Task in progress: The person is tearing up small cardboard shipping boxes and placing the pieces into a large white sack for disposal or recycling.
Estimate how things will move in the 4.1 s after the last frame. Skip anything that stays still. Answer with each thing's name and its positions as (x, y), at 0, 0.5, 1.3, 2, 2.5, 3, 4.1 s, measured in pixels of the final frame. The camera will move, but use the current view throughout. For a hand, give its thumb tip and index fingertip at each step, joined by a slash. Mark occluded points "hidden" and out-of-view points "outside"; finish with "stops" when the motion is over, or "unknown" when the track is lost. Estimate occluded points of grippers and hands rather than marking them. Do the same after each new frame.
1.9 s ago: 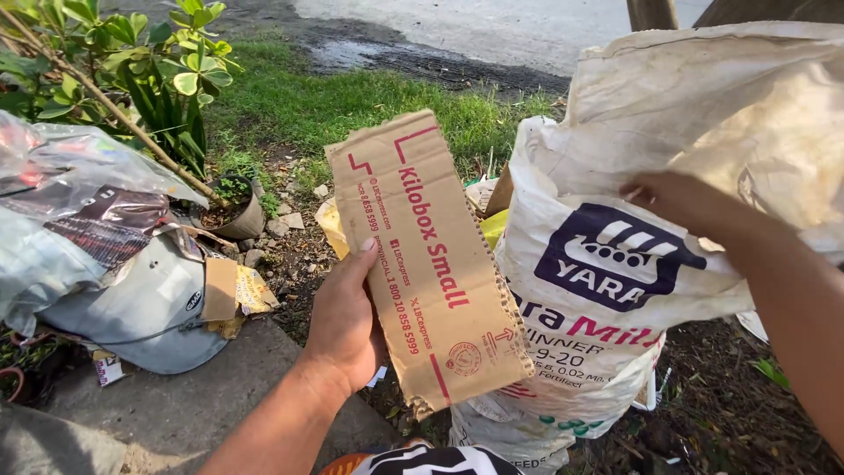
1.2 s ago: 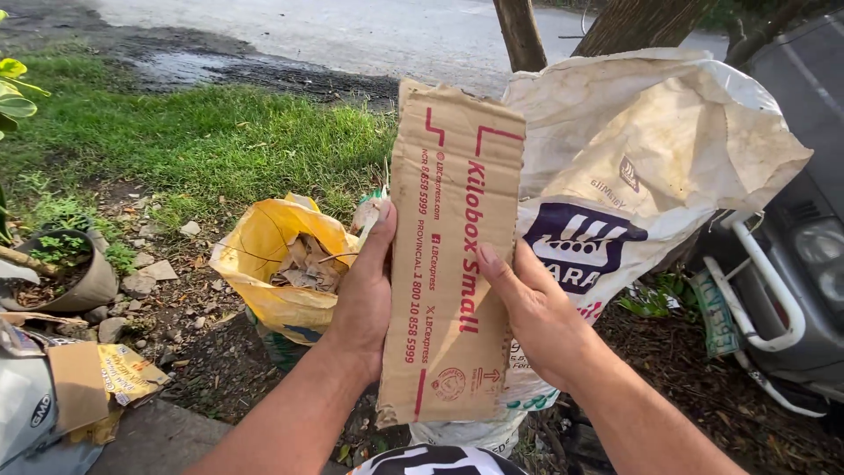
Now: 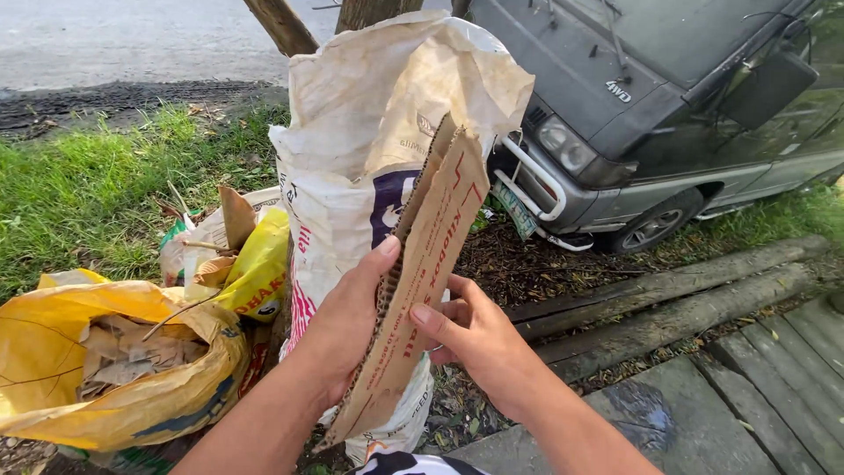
cardboard piece printed Kilobox Small: (419, 284) (447, 221) (325, 187) (305, 215) hidden hidden hidden
torn brown cardboard piece with red stamps: (400, 251) (327, 178) (353, 291) (377, 283) (363, 182) (462, 20) hidden
large white Yara sack: (369, 211) (369, 211) (402, 199) (378, 196) (414, 212) (414, 212) (374, 218)
left hand: (391, 243)/(430, 266) (321, 230)/(336, 206) (328, 228)/(312, 226) (344, 226)/(328, 230) (317, 184)/(289, 142) (389, 145)/(348, 91) (353, 245)/(367, 228)
right hand: (419, 310)/(423, 284) (471, 277)/(460, 259) (371, 166)/(364, 162) (334, 207)/(330, 205) (376, 143)/(366, 140) (476, 22)/(457, 19) (359, 226)/(360, 222)

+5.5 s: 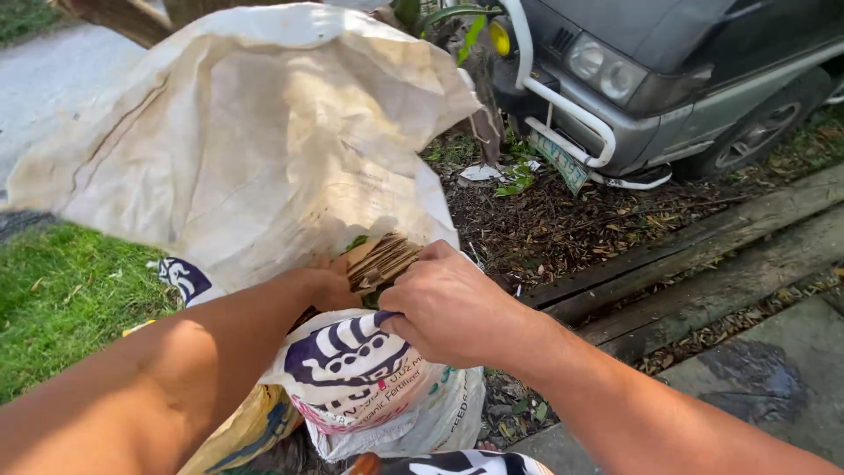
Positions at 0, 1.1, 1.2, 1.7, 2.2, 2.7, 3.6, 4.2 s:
torn brown cardboard piece with red stamps: (363, 260) (301, 270) (301, 270) (301, 270) (301, 270) (301, 270) (324, 268) (303, 302)
large white Yara sack: (316, 251) (330, 234) (332, 235) (340, 250) (358, 243) (333, 265) (248, 205) (275, 209)
left hand: (359, 307)/(342, 258) (323, 244)/(339, 231) (276, 228)/(296, 220) (257, 297)/(283, 268) (268, 354)/(280, 323) (239, 411)/(238, 396) (352, 327)/(335, 256) (337, 344)/(333, 319)
right hand: (388, 330)/(411, 326) (379, 346)/(387, 314) (381, 346)/(389, 320) (364, 336)/(374, 298) (372, 324)/(384, 292) (376, 362)/(383, 327) (314, 364)/(348, 329) (359, 363)/(374, 357)

